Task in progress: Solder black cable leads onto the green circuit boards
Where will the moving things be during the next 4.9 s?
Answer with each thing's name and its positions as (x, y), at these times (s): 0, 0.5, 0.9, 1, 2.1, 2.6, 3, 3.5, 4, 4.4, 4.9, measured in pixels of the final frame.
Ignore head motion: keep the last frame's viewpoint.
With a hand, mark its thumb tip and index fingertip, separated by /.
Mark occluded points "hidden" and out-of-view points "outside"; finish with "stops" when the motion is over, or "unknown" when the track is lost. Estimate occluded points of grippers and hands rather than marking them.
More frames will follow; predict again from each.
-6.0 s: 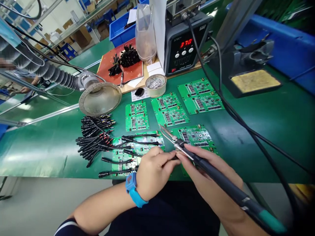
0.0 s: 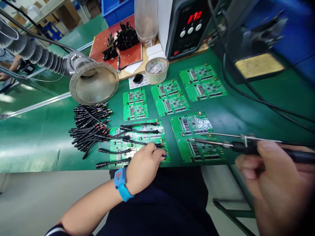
soldering iron: (256, 149) outside (288, 28) stops
green circuit board panel with cables: (150, 139) (150, 139) (150, 139) (150, 139) (149, 143) (149, 144) (142, 148) (133, 150) stops
green circuit board panel with cables: (121, 146) (121, 146) (121, 146) (121, 146) (121, 146) (121, 146) (121, 146) (121, 146) (119, 143) (118, 148) (131, 150)
black cable lead: (160, 147) (160, 153) (151, 160) (151, 161) (156, 162) (194, 162) (180, 158) (180, 158) hidden hidden hidden
left hand: (162, 158)/(165, 155) (162, 159)/(167, 156) (144, 164)/(152, 154) (141, 162)/(149, 153) (153, 162)/(153, 149) (153, 170)/(152, 150) (149, 172)/(150, 155) (127, 174)/(128, 165) (124, 171)/(127, 163) (124, 172)/(127, 160) (124, 151)/(119, 137)
right hand: (252, 140)/(262, 149) outside (265, 22)/(262, 31) unknown

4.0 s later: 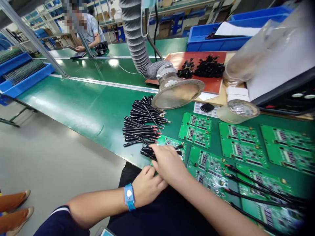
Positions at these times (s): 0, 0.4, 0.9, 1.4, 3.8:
green circuit board panel with cables: (168, 154) (169, 159) (209, 175) (219, 182) hidden
left hand: (162, 184)/(167, 178) (164, 184)/(172, 175) (190, 170)/(187, 152) (200, 174)/(199, 156) unknown
right hand: (156, 158)/(150, 148) (205, 170)/(204, 170) (297, 191)/(301, 193) (273, 224)/outside unknown

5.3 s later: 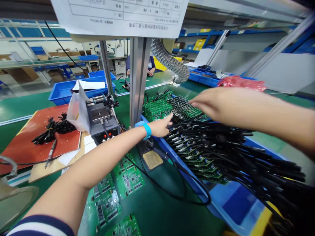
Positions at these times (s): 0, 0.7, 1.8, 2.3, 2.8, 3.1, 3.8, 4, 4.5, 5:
soldering iron: (172, 161) (172, 161) hidden hidden outside outside outside outside outside hidden
green circuit board panel: hidden (50, 225) outside stops
left hand: (164, 129)/(173, 113) outside/(72, 227) outside outside outside outside outside outside outside outside
right hand: (193, 105)/(192, 106) outside unknown

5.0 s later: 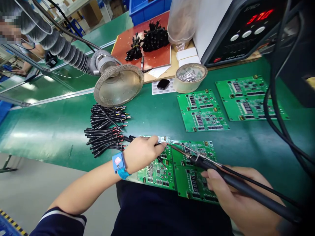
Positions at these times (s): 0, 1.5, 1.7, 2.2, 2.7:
soldering iron: hidden (222, 171) (225, 169) (228, 167) (230, 164)
left hand: (158, 148)/(164, 143) (160, 147)/(163, 140) (160, 146)/(163, 140) (157, 148)/(162, 140) (150, 149)/(158, 144)

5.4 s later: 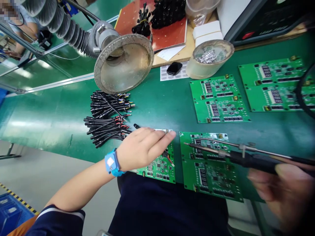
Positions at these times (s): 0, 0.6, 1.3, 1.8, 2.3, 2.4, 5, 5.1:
black cable lead: (150, 149) (145, 160) (143, 158) (143, 158) (143, 159) (143, 160) (146, 159) (146, 159)
left hand: (161, 144)/(172, 135) (162, 168)/(168, 154) (164, 167)/(168, 160) (166, 166)/(166, 162) (167, 166)/(166, 162) (167, 166)/(168, 157) (109, 110)/(111, 105) (111, 108)/(112, 105)

